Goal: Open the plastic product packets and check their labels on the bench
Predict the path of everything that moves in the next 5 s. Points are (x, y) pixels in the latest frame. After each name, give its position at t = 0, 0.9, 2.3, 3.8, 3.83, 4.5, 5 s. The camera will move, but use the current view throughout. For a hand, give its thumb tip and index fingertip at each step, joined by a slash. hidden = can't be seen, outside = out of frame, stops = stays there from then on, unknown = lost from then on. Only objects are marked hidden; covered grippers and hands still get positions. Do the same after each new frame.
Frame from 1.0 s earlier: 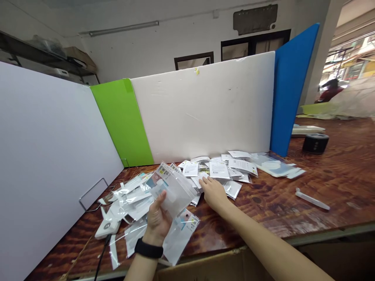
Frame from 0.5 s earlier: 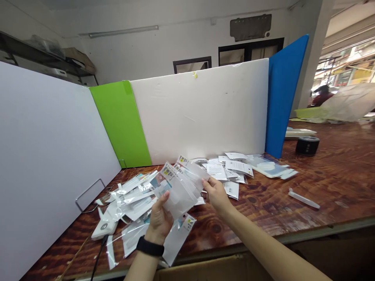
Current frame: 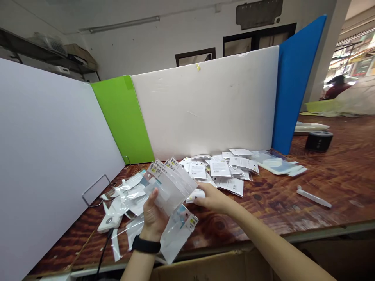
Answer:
fanned stack of plastic packets: (171, 187) (189, 188) outside hidden hidden hidden hidden
left hand: (160, 185)/(160, 176) (179, 193)/(175, 177) outside (187, 209)/(178, 204) (187, 209)/(179, 204) (187, 183)/(183, 178) (182, 170)/(178, 167)
right hand: (195, 201)/(185, 189) (208, 169)/(208, 175) unknown

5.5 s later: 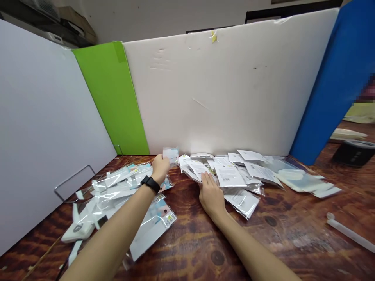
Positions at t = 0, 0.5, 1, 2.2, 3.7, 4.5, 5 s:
handful of plastic packets: (229, 175) (232, 179) (253, 172) outside hidden hidden hidden
clear packet with blue header card: (171, 157) (180, 169) outside hidden hidden hidden hidden
heap of white-backed packets: (253, 173) (253, 173) hidden (240, 173) (218, 158) stops
left hand: (170, 154)/(167, 154) (176, 172)/(177, 164) outside/(240, 266) (233, 196)/(245, 176) (190, 154)/(189, 153) (191, 172)/(186, 159) (193, 166)/(184, 159)
right hand: (204, 184)/(201, 173) (197, 182)/(197, 175) (258, 172)/(252, 175) unknown

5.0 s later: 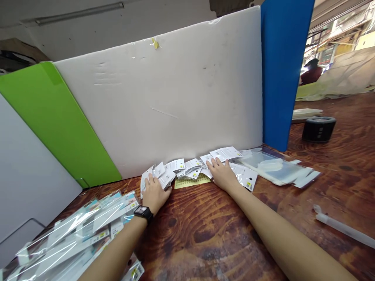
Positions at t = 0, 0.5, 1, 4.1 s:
left hand: (168, 186)/(157, 180) (166, 185)/(166, 176) (165, 190)/(169, 175) unknown
right hand: (213, 171)/(207, 162) (206, 172)/(196, 166) (200, 174)/(191, 169) unknown

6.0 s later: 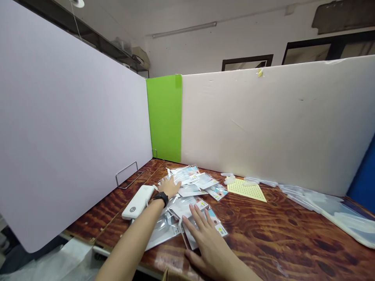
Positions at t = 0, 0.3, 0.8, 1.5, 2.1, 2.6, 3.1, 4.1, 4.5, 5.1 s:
pile of clear unsealed packets: (186, 190) (192, 187) (199, 192) (219, 214) stops
clear packet with printed card: (205, 220) (213, 226) (233, 225) (259, 240) (267, 241) (276, 243) stops
clear packet with barcode label: (164, 231) (164, 231) (164, 231) (207, 273) hidden outside hidden outside outside hidden
right hand: (193, 253)/(181, 218) (205, 250)/(188, 218) (245, 247)/(227, 219) (273, 244)/(260, 233) (289, 255)/(292, 216) (261, 262)/(254, 242) outside unknown

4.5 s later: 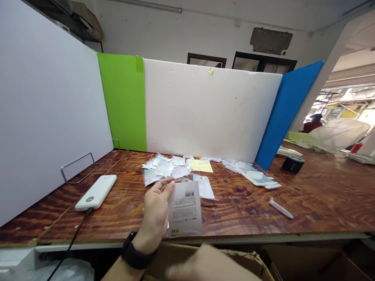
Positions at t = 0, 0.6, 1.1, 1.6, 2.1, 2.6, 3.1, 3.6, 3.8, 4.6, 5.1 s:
clear packet with barcode label: (185, 209) (203, 242) (201, 248) (202, 258) (206, 266) (206, 265) (202, 262) (202, 251) (206, 243) (198, 234) (199, 247)
left hand: (179, 180)/(173, 179) (195, 199)/(193, 195) (188, 211)/(191, 203) (184, 215)/(183, 215) (187, 221)/(181, 225) (185, 221)/(183, 226) (179, 215)/(182, 222) (183, 217)/(184, 210) (189, 217)/(192, 206) (202, 219)/(202, 202) (198, 222)/(198, 212)

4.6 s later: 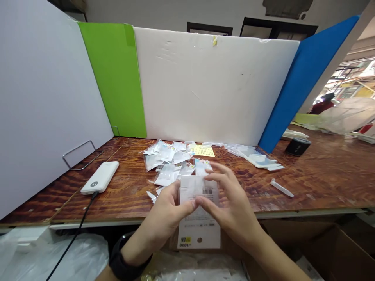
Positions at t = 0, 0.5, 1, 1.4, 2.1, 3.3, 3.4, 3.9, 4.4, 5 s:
clear packet with barcode label: (199, 213) (200, 225) (196, 224) (196, 231) (202, 223) (198, 233) (200, 238) (201, 250) (200, 249) (201, 231)
left hand: (203, 200)/(202, 184) (199, 203)/(199, 194) (196, 204)/(196, 203) (200, 219)/(201, 216) (202, 202)/(206, 194) (178, 197)/(180, 204) (177, 200)/(181, 201) (169, 221)/(180, 228) (165, 230)/(182, 236) (182, 207)/(185, 203)
right hand: (199, 193)/(204, 181) (203, 194)/(198, 194) (206, 186)/(201, 193) (209, 176)/(209, 184) (210, 188)/(204, 185) (207, 196)/(198, 191) (208, 198)/(199, 189) (220, 217)/(221, 223) (227, 216)/(216, 223) (206, 197)/(205, 193)

